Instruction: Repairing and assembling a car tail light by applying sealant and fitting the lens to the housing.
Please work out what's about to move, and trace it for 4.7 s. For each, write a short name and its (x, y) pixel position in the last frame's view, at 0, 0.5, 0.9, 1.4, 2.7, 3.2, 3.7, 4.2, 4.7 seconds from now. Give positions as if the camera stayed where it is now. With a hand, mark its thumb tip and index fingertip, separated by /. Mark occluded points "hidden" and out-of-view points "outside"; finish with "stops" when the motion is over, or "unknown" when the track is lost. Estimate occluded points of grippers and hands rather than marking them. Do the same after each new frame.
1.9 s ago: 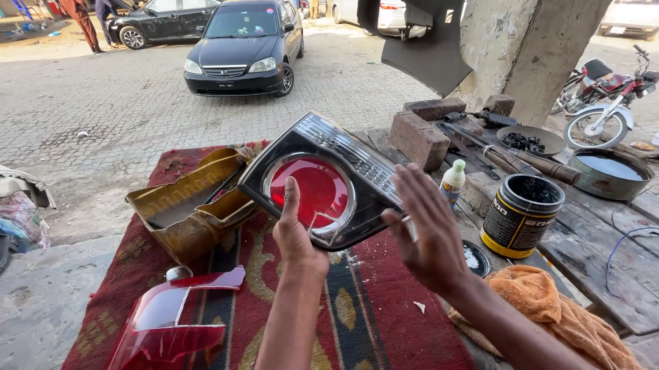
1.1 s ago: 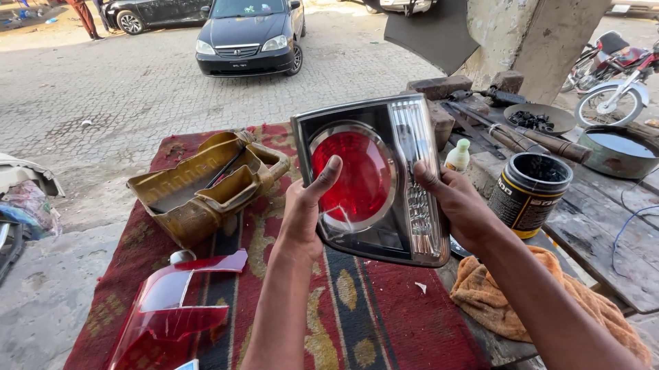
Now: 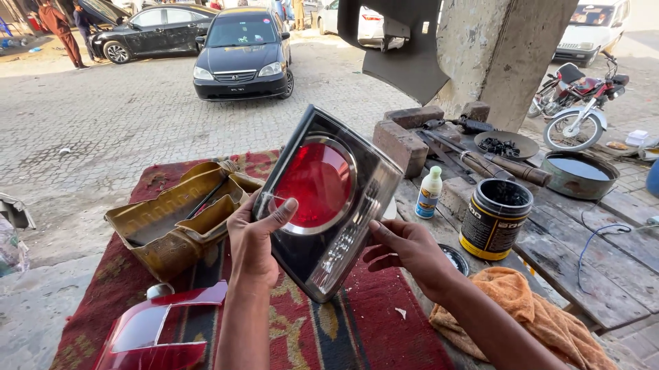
car tail light with round red lens: (329, 200) (340, 209) (343, 220) (345, 231) (351, 230) (355, 231) (357, 233) (347, 238) (325, 238)
left hand: (296, 199)/(278, 200) (318, 199)/(300, 203) (335, 208)/(315, 204) (344, 212)/(327, 193) (348, 228)/(329, 193) (343, 219)/(327, 196) (341, 212)/(327, 196) (333, 210)/(316, 194) (307, 208)/(288, 194)
right hand: (368, 221)/(361, 235) (366, 248)/(378, 266) (367, 206)/(364, 198) (360, 220)/(366, 177) (396, 211)/(386, 215) (427, 211)/(421, 208) (439, 231)/(431, 230) (418, 250)/(417, 244) (401, 255)/(406, 249)

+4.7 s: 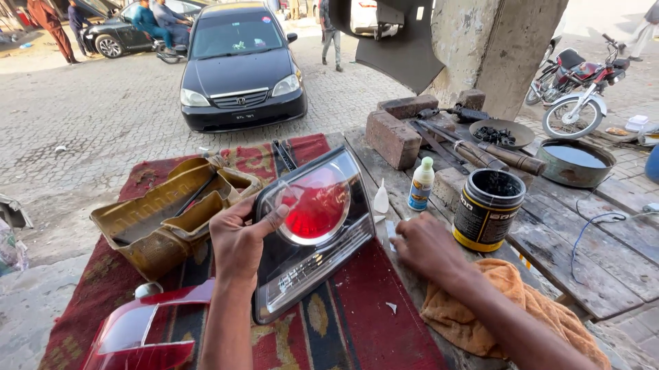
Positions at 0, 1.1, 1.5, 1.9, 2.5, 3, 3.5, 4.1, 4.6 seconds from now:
thin metal scraper blade: (391, 232) hidden hidden hidden hidden hidden hidden (372, 180) (351, 172)
left hand: (291, 202)/(273, 188) (292, 209)/(289, 193) (298, 203)/(280, 189) (299, 204)/(281, 188) (301, 205)/(281, 187) (300, 205)/(280, 188) (301, 201)/(283, 185) (301, 203)/(284, 187) (310, 209)/(290, 186)
right hand: (394, 246)/(399, 240) (395, 238)/(389, 237) (388, 238)/(392, 238) (392, 242)/(396, 242) (389, 238)/(393, 239) (391, 240)/(394, 234) (397, 242)/(402, 244) (365, 182)/(362, 174) (350, 205)/(352, 169)

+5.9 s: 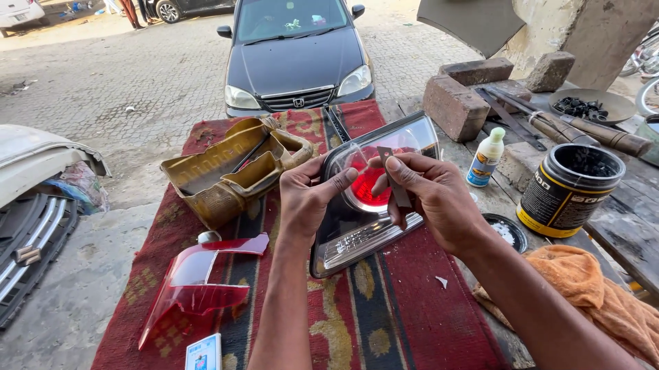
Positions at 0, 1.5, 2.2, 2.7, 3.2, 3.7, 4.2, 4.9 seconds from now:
thin metal scraper blade: (394, 177) (348, 157) (357, 150) (366, 152) (375, 154) (358, 143) (347, 148) (347, 149)
left hand: (363, 170)/(344, 149) (359, 185)/(343, 154) (361, 184)/(351, 150) (360, 186)/(352, 150) (364, 181)/(351, 146) (364, 185)/(350, 152) (359, 190)/(351, 151) (358, 189)/(349, 155)
right hand: (389, 160)/(372, 162) (345, 155)/(338, 147) (360, 148)/(355, 143) (353, 158)/(351, 153) (370, 142)/(370, 132) (359, 148)/(358, 138) (352, 152)/(346, 145) (353, 153)/(347, 149)

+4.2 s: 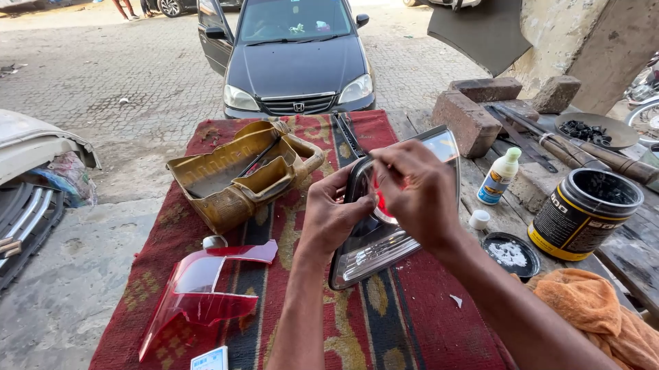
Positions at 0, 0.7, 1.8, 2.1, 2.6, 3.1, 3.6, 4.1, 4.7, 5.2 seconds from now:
thin metal scraper blade: (371, 158) (371, 159) (384, 158) (386, 156) (391, 155) (395, 153) (398, 154) (393, 154) (403, 156) (402, 152)
left hand: (380, 202)/(372, 161) (378, 200)/(369, 165) (385, 198)/(377, 157) (389, 201)/(378, 161) (388, 201)/(378, 161) (391, 202)/(382, 160) (388, 202)/(380, 162) (392, 202)/(385, 160) stops
right hand: (376, 163)/(370, 156) (377, 164)/(371, 160) (389, 161)/(385, 156) (377, 167)/(374, 164) (387, 164)/(381, 160) (404, 160)/(400, 154) (407, 162)/(401, 157) (405, 160)/(399, 155) (412, 165)/(408, 167) (410, 162)/(408, 162)

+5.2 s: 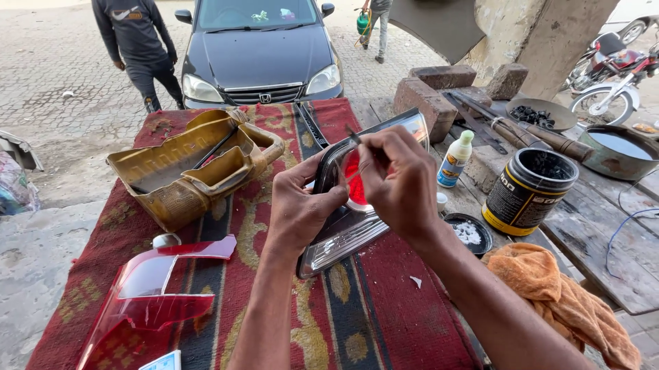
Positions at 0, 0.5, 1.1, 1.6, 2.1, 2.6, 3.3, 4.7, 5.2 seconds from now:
thin metal scraper blade: (355, 137) (352, 144) hidden hidden (336, 152) (343, 146) (354, 138) hidden (359, 140)
left hand: (348, 188)/(342, 144) (350, 188)/(344, 147) (348, 185)/(340, 142) (348, 184)/(340, 143) (357, 182)/(345, 146) (351, 185)/(345, 143) (356, 188)/(346, 147) stops
right hand: (364, 146)/(362, 146) (359, 155)/(358, 152) (355, 150)/(352, 148) (355, 149)/(352, 149) (342, 159)/(338, 159) (351, 155)/(346, 153) (363, 149)/(360, 148) (354, 157)/(348, 157) (367, 149)/(365, 149)

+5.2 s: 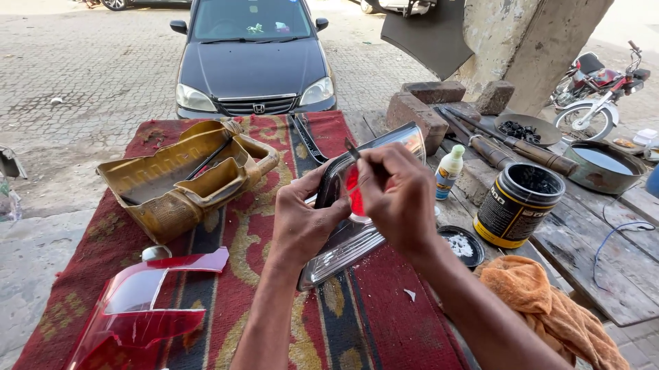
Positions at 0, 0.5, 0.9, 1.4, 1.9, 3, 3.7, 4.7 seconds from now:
car tail light with round red lens: (356, 209) (357, 208) (358, 207) (359, 206) (360, 207) (354, 203) (347, 187) (348, 164)
thin metal scraper blade: (354, 152) (338, 167) (339, 166) (339, 165) (357, 149) (357, 145) (367, 136) (399, 121)
left hand: (356, 200)/(346, 159) (355, 190)/(345, 159) (356, 199)/(343, 161) (354, 200)/(342, 159) (356, 203)/(343, 161) (354, 189)/(332, 160) (342, 163)/(317, 162) (324, 157)/(319, 163)
right hand: (362, 161)/(360, 161) (344, 173)/(342, 175) (344, 175)/(342, 178) (345, 173)/(341, 175) (364, 158)/(364, 160) (364, 155)/(361, 149) (368, 148)/(367, 141) (394, 129)/(395, 132)

